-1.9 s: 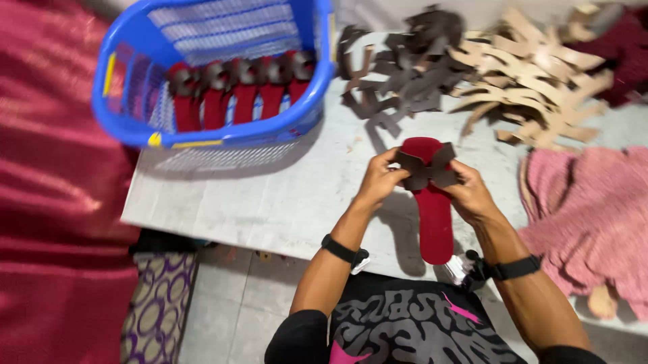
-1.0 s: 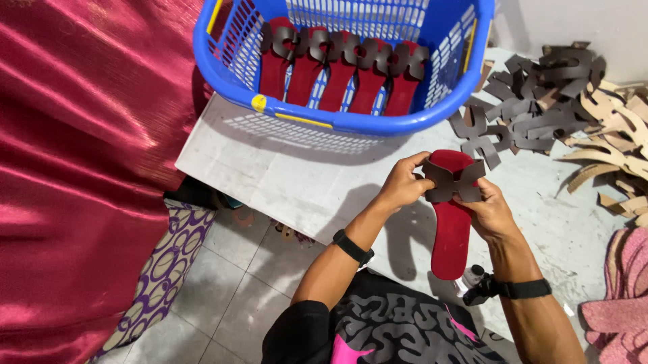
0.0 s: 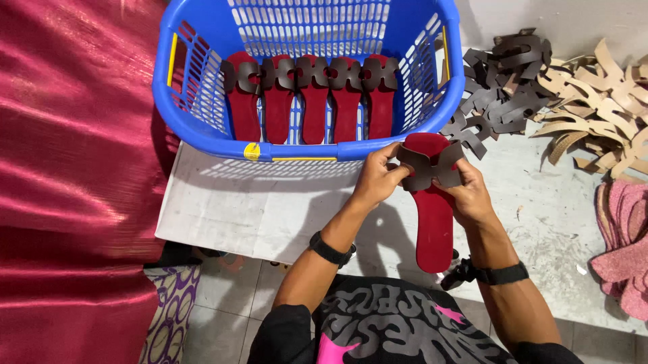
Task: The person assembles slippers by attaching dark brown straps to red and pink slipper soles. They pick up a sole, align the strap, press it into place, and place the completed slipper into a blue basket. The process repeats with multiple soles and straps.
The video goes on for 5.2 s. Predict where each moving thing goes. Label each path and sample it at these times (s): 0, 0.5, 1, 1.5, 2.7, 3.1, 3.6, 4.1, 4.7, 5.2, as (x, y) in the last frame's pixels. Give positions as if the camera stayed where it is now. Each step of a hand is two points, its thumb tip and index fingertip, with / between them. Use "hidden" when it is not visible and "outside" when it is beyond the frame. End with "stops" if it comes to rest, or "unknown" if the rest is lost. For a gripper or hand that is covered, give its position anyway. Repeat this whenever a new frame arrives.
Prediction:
red slipper sole with dark brown strap: (432, 202) (424, 200) (420, 192) (398, 191) (287, 8) (301, 4) (298, 6) (284, 36) (283, 97) (278, 109)
left hand: (410, 168)/(416, 150) (396, 159)/(402, 145) (388, 163)/(397, 144) (372, 150)/(378, 144) outside outside outside outside (269, 64)/(275, 58) (264, 79)/(270, 71)
right hand: (435, 180)/(434, 157) (427, 178)/(424, 170) (422, 174)/(417, 166) (405, 178)/(399, 157) outside outside outside (290, 20)/(287, 12) (291, 81)/(295, 77) (284, 96)/(289, 91)

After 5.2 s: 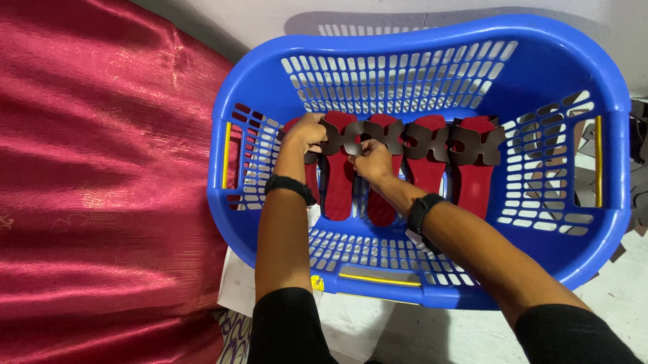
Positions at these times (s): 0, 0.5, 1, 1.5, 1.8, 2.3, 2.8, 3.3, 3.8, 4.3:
left hand: (325, 136)/(331, 122) (317, 120)/(324, 117) (324, 127)/(323, 122) (324, 126)/(324, 109) (312, 67)/(315, 53) (340, 330)/(354, 307) outside/(474, 359) outside outside outside
right hand: (350, 158)/(355, 151) (349, 156)/(356, 149) (351, 159)/(353, 149) (372, 139)/(372, 124) (382, 102)/(377, 94) outside outside outside outside outside

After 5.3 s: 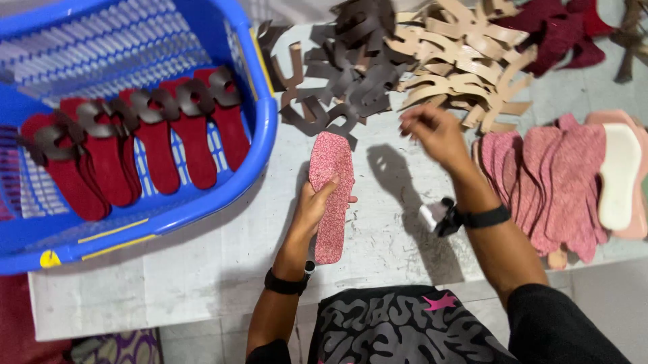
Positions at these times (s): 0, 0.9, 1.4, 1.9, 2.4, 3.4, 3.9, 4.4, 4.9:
pink speckled slipper sole: (331, 196) (307, 183) (323, 188) (374, 213) (398, 228) (423, 256) (424, 259) (430, 270) (424, 261)
dark brown H-shaped strap: (364, 20) (361, 6) (416, 0) (461, 179) (475, 219) (457, 238) (456, 242) (451, 252) (438, 246)
left hand: (336, 178)/(344, 172) (311, 166)/(318, 160) (326, 167)/(335, 158) (384, 183)/(359, 143) (394, 196)/(399, 182) (415, 228)/(394, 193) (415, 239)/(388, 185) (413, 228)/(402, 196) (397, 218)/(394, 196)
right hand: (407, 124)/(403, 119) (377, 37)/outside (410, 31)/(421, 16) (459, 153)/(457, 153) (466, 186)/(462, 184) (436, 205)/(433, 203) (433, 209)/(433, 206) (427, 218)/(427, 212) (417, 221)/(417, 212)

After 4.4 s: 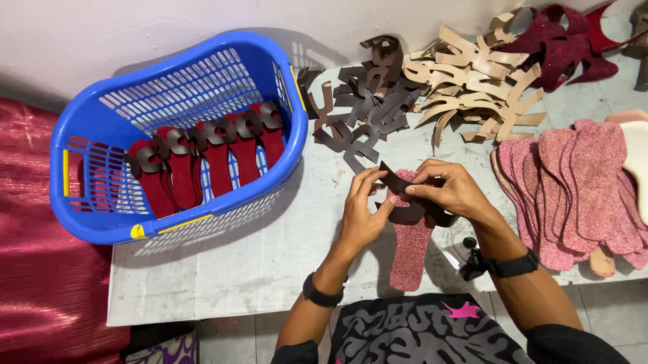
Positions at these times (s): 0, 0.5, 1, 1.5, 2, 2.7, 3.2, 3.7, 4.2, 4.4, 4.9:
dark brown H-shaped strap: (417, 203) (412, 203) (407, 205) (406, 208) (412, 212) (409, 211) (391, 200) (395, 210) (398, 209) stops
left hand: (396, 199)/(385, 171) (387, 197)/(384, 179) (389, 197)/(390, 185) (386, 201)/(385, 190) (399, 207)/(388, 180) (393, 198)/(393, 192) (370, 194)/(377, 184) (375, 203)/(381, 193) (377, 200)/(382, 190) (383, 201)/(387, 190) (390, 198)/(386, 192)
right hand: (409, 192)/(410, 188) (401, 194)/(401, 188) (398, 196)/(396, 186) (393, 198)/(392, 191) (398, 200)/(398, 194) (405, 197)/(407, 191) (426, 209)/(420, 178) (423, 199)/(416, 183) (422, 205)/(413, 180) (418, 202)/(408, 187) (412, 194)/(408, 186)

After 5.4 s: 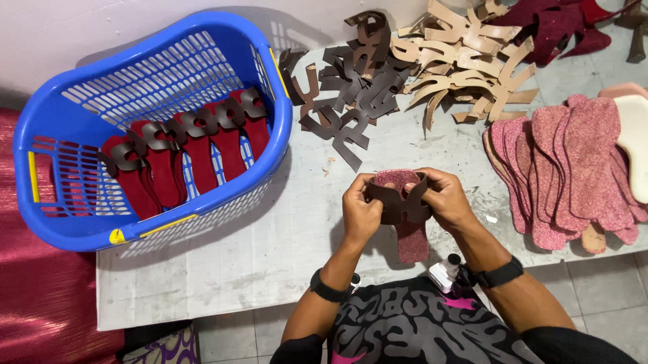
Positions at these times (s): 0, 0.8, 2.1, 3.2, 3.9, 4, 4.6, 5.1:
pink speckled slipper sole: (406, 218) (401, 219) (389, 217) (407, 231) (457, 246) (461, 248) (473, 263) (475, 259)
dark brown H-shaped strap: (402, 203) (394, 207) (382, 203) (409, 211) (452, 223) (456, 226) (468, 237) (468, 238)
left hand: (387, 189)/(385, 182) (384, 187)/(379, 184) (373, 186)/(366, 183) (402, 195)/(403, 187) (430, 218)/(447, 203) (439, 215)/(448, 210) (445, 234)/(458, 221) (466, 223)/(460, 218)
right hand: (408, 187)/(404, 178) (402, 189)/(398, 175) (390, 188)/(391, 182) (414, 196)/(419, 200) (461, 206)/(478, 217) (462, 211)/(477, 218) (475, 224)/(489, 228) (481, 221)/(475, 213)

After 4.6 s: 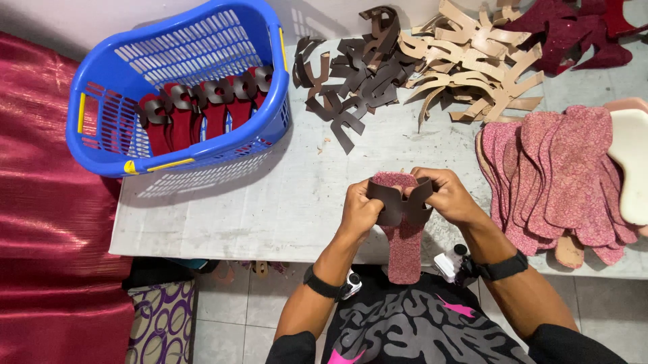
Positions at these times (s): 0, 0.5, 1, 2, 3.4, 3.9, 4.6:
pink speckled slipper sole: (402, 227) (404, 225) (407, 225) (393, 218) (282, 196) (291, 178) (298, 182)
dark brown H-shaped strap: (402, 204) (401, 205) (402, 202) (386, 191) (270, 170) (280, 157) (289, 157)
left hand: (384, 200)/(395, 189) (399, 189)/(396, 186) (397, 191)/(400, 184) (368, 189)/(379, 172) (261, 176)/(267, 159) (272, 148)/(272, 145) (283, 163)/(287, 146)
right hand: (408, 192)/(421, 198) (417, 192)/(413, 185) (418, 189)/(415, 192) (405, 183)/(400, 180) (291, 181)/(288, 164) (296, 158)/(296, 153) (294, 153)/(296, 164)

